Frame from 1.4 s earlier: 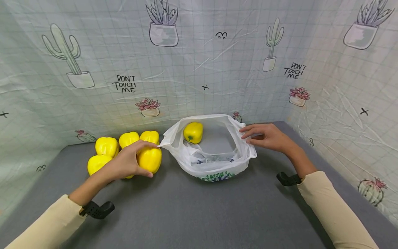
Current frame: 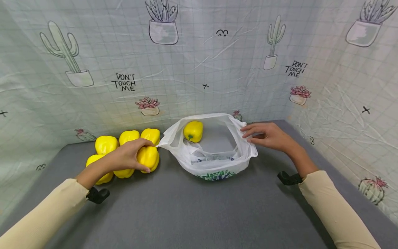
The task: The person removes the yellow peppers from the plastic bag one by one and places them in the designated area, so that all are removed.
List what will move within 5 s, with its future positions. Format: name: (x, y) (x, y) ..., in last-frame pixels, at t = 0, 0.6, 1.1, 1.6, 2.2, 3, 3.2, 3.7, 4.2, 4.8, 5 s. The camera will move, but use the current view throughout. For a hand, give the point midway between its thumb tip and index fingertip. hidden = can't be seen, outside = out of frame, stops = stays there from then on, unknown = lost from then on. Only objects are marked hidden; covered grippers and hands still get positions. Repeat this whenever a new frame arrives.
left hand: (150, 159) (149, 159) (151, 138) (170, 129) (188, 122) (193, 123) (194, 126) (197, 129) (198, 132) (196, 133) (199, 136)

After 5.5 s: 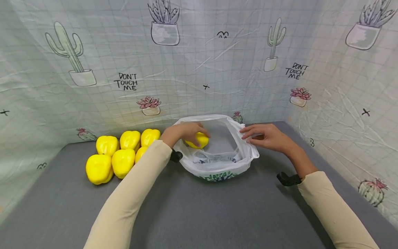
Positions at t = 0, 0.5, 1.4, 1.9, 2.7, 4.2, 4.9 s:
yellow bell pepper: (197, 139) (203, 138) (191, 137) (182, 142) (171, 148) (152, 156) (131, 163)
left hand: (204, 141) (211, 137) (195, 138) (186, 142) (175, 147) (156, 152) (136, 156)

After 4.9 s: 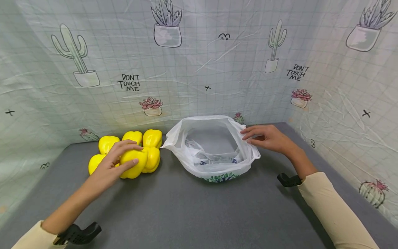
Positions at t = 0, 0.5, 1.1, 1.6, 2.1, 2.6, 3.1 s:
yellow bell pepper: (133, 163) (116, 167) (98, 171) (88, 177) (89, 191) (96, 195) (96, 194)
left hand: (139, 155) (122, 158) (104, 161) (92, 173) (94, 188) (102, 193) (102, 188)

